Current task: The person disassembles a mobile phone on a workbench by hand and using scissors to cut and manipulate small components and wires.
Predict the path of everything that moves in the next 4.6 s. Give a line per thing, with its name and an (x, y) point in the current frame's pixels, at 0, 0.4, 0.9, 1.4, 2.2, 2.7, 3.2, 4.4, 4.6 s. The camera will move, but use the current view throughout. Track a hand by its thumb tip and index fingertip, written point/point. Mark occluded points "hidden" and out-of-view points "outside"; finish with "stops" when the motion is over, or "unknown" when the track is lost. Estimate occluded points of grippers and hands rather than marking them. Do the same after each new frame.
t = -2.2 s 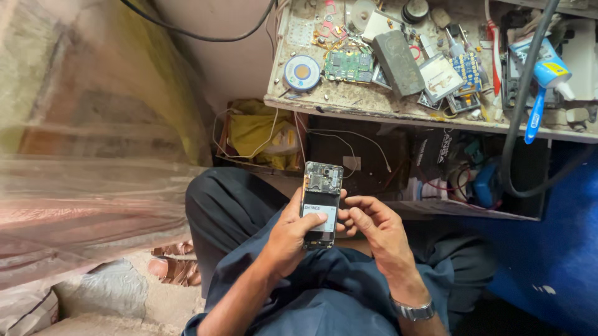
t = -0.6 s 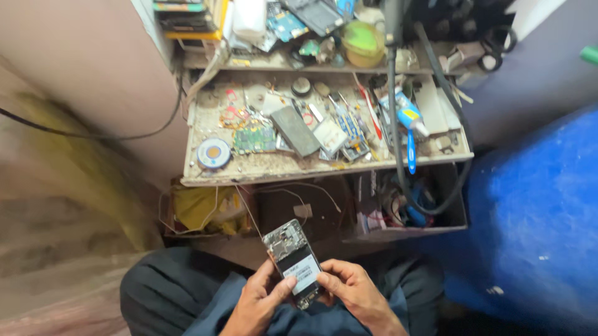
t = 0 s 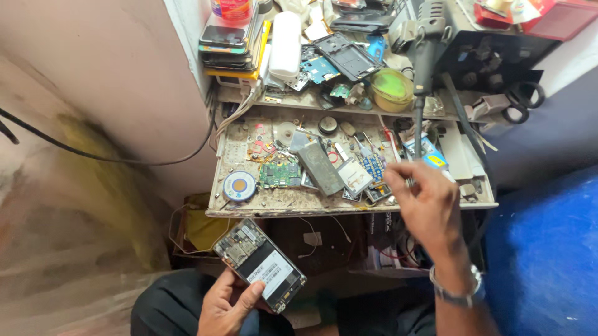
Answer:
opened smartphone with white label: (260, 264) (224, 227) (207, 238) (201, 243) (204, 250) (199, 265) (199, 268) (221, 187) (220, 186)
grey rectangular block: (320, 168) (320, 168) (320, 168) (318, 164) (381, 159) stops
flat silver-white phone battery: (354, 175) (354, 175) (354, 175) (354, 175) (354, 175) (347, 174) (348, 168) (381, 146) (389, 152)
left hand: (258, 284)/(259, 260) (230, 251)/(226, 230) (214, 258)/(211, 240) (208, 264)/(208, 248) (211, 272)/(210, 254) (206, 286)/(205, 267) (206, 289)/(206, 271) (213, 190)/(223, 183) (211, 191)/(222, 181)
right hand: (387, 175)/(392, 169) (345, 84)/(370, 47) (319, 140)/(337, 102) (315, 179)/(328, 150) (374, 169)/(391, 156) (348, 186)/(358, 176) (355, 178)/(361, 174) (383, 157)/(390, 153) (385, 165)/(393, 159)

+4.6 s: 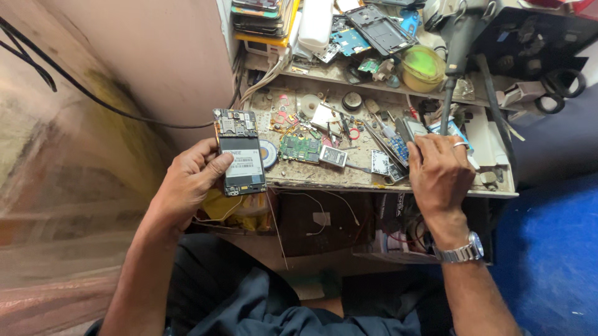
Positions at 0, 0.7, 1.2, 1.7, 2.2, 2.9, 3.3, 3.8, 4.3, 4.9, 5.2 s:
opened smartphone with white label: (239, 151) (236, 158) (228, 157) (229, 159) (233, 156) (271, 125) stops
small black phone battery: (334, 156) (325, 150) (354, 145) stops
green circuit board: (300, 149) (299, 144) (343, 122) stops
left hand: (230, 155)/(240, 147) (225, 162)/(236, 151) (217, 161)/(228, 150) (218, 164)/(227, 152) (223, 160)/(233, 149) (260, 121)/(256, 106) (266, 139)/(260, 117) (297, 179)/(301, 162) (295, 184)/(302, 166) (297, 182)/(297, 155) (303, 176)/(295, 157)
right hand: (409, 144)/(419, 138) (309, 162)/(310, 131) (349, 143)/(361, 127) (280, 157)/(280, 151) (276, 158)/(282, 157) (342, 164)/(348, 164) (324, 171)/(331, 169) (325, 172)/(325, 166) stops

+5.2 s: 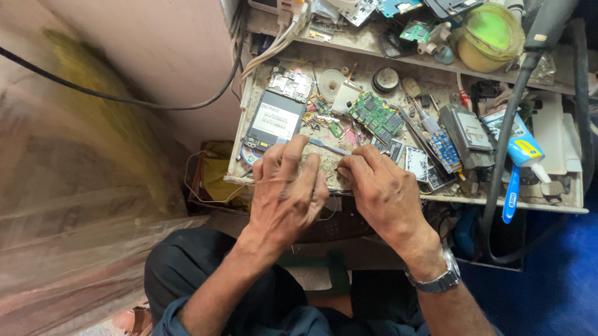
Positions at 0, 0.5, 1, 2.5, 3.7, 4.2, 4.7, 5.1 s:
tiny metal phone component: hidden hidden (336, 170) hidden hidden (338, 170) (355, 167) hidden
left hand: (321, 176)/(313, 153) (311, 166)/(310, 146) (309, 165)/(310, 143) (276, 279)/(283, 267) (277, 271)/(284, 259) (277, 270)/(285, 258) (288, 258)/(296, 245) (338, 193)/(354, 184)
right hand: (345, 171)/(348, 163) (344, 171)/(348, 165) (341, 170)/(347, 164) (354, 152)/(359, 148) (319, 146)/(326, 147) (339, 174)/(343, 166) (368, 168)/(366, 167) (432, 165)/(429, 147)

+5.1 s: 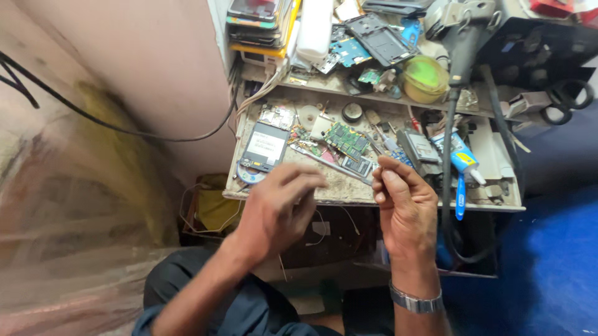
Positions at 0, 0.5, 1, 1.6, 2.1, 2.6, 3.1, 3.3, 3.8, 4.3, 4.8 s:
black phone back housing: (378, 38) (394, 43) (393, 34) (399, 24) (431, 119) (377, 146) (377, 157) stops
blue board with yellow border: (350, 51) (350, 51) (350, 51) (350, 51) (350, 51) (350, 51) (350, 51) (365, 42) (383, 61) (369, 137) (369, 139)
left hand: (312, 194)/(322, 184) (377, 69)/(381, 49) (384, 53)/(381, 53) (390, 58)/(381, 60) (401, 151)/(412, 142) (354, 174)/(356, 163) (357, 112)/(359, 107) (333, 71)/(335, 56) (358, 68)/(360, 57) (334, 151)/(342, 135) (362, 226)/(367, 208)
right hand: (387, 172)/(383, 159) (414, 195)/(412, 185) (421, 201)/(418, 192) (431, 211)/(428, 202) (458, 231)/(453, 223) (451, 235)/(448, 226) (452, 236)/(448, 226) (452, 237)/(447, 227) (452, 236)/(449, 225) (421, 218)/(418, 206) (378, 214)/(374, 201)

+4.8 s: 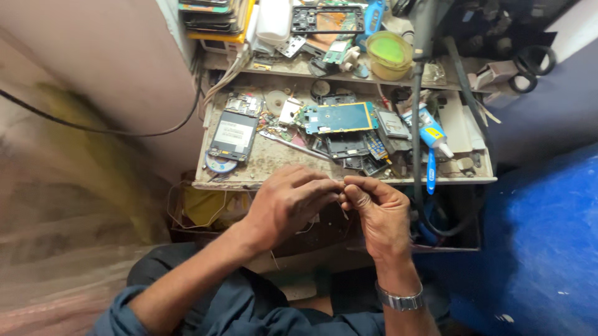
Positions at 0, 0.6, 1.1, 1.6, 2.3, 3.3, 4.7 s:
tiny metal phone component: (341, 187) (303, 186) (279, 172) (279, 172) hidden (277, 169) hidden
left hand: (332, 203)/(336, 184) (294, 192)/(291, 184) (278, 173)/(275, 171) (276, 173)/(272, 170) (276, 176)/(268, 175) (273, 175)/(272, 165) (268, 176)/(270, 173)
right hand: (352, 191)/(348, 179) (313, 195)/(313, 181) (316, 178)/(318, 169) (313, 179)/(316, 170) (307, 178)/(310, 169) (281, 172)/(284, 167) (290, 177)/(287, 167)

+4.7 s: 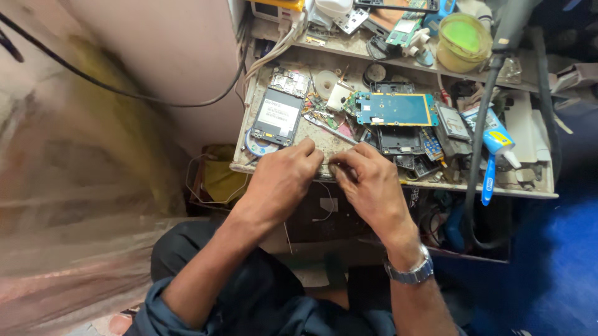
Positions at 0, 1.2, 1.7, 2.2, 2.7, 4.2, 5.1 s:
left hand: (311, 166)/(313, 163) (308, 167)/(316, 158) (313, 175)/(320, 156) (314, 173)/(318, 158) (315, 169)/(315, 159) (314, 170)/(314, 160) (316, 182)/(316, 167)
right hand: (335, 170)/(334, 159) (332, 163)/(331, 154) (326, 161)/(327, 156) (328, 163)/(327, 153) (327, 163)/(327, 153) (326, 164)/(325, 153) (340, 163)/(344, 159)

